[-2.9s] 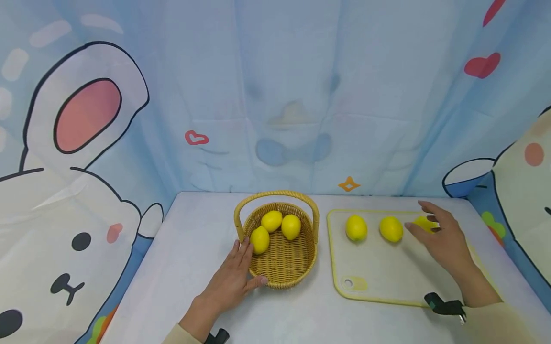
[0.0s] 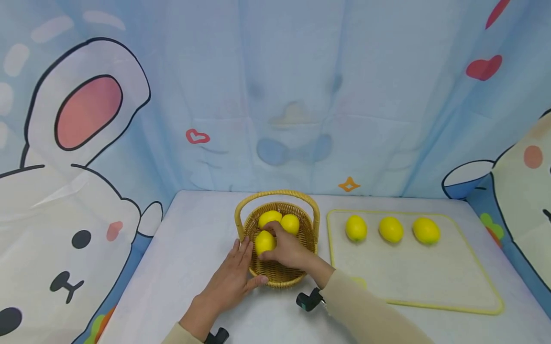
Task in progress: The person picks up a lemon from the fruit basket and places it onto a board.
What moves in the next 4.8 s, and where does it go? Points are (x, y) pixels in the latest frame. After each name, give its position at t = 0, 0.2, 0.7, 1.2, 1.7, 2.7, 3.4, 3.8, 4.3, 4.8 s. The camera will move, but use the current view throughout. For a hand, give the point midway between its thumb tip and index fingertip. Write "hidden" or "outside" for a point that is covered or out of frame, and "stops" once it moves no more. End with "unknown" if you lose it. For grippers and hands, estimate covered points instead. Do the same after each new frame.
yellow lemon: (264, 244) (267, 238) (270, 235) (276, 234) (286, 239) (354, 245) (364, 261) stops
right hand: (276, 239) (279, 233) (283, 229) (287, 229) (297, 233) (362, 239) (372, 255) stops

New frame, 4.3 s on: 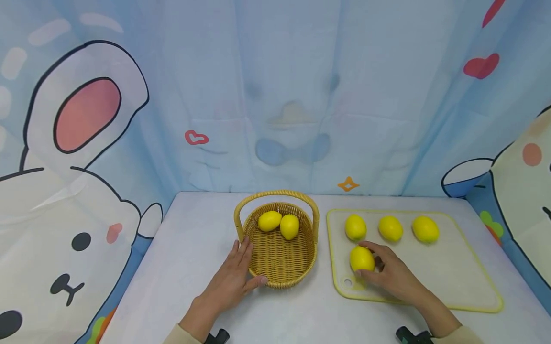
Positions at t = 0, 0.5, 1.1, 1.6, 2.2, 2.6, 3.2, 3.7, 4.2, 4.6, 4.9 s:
yellow lemon: (289, 226) (289, 226) (289, 226) (289, 226) (289, 226) (287, 225) (281, 236) (266, 250) (263, 244) (265, 235) (267, 231)
right hand: (368, 254) (368, 254) (371, 243) (338, 240) (295, 229) (293, 215) (293, 226) (278, 241) (274, 238) (277, 229) (279, 225)

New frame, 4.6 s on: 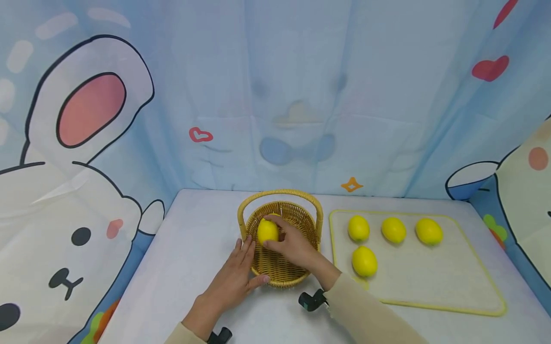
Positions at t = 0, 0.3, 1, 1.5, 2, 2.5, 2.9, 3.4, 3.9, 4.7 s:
yellow lemon: (268, 234) (270, 229) (279, 230) (284, 232) (298, 234) (323, 237) (356, 235) (399, 249) (402, 263) (402, 263)
right hand: (279, 228) (282, 225) (289, 224) (295, 226) (308, 229) (334, 233) (366, 229) (405, 239) (409, 250) (407, 254)

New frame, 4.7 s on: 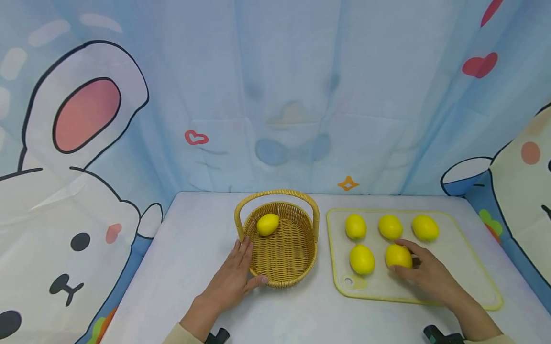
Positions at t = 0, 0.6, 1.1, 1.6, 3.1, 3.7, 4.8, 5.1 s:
right hand: (403, 251) (405, 249) (409, 240) (395, 231) (287, 212) (280, 221) (275, 232) (276, 231)

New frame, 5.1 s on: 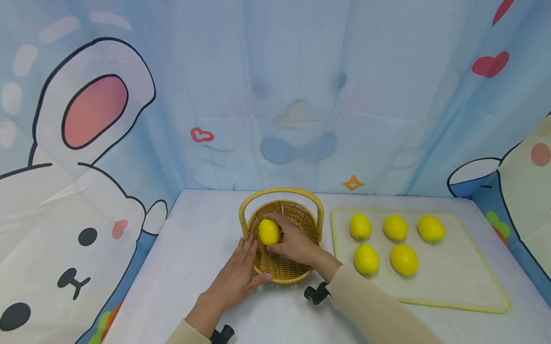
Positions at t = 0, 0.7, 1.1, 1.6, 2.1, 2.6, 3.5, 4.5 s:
yellow lemon: (269, 232) (275, 231) (283, 234) (297, 235) (335, 232) (390, 230) (443, 261) (442, 260)
right hand: (281, 230) (287, 229) (295, 231) (308, 234) (347, 231) (398, 227) (450, 257) (448, 252)

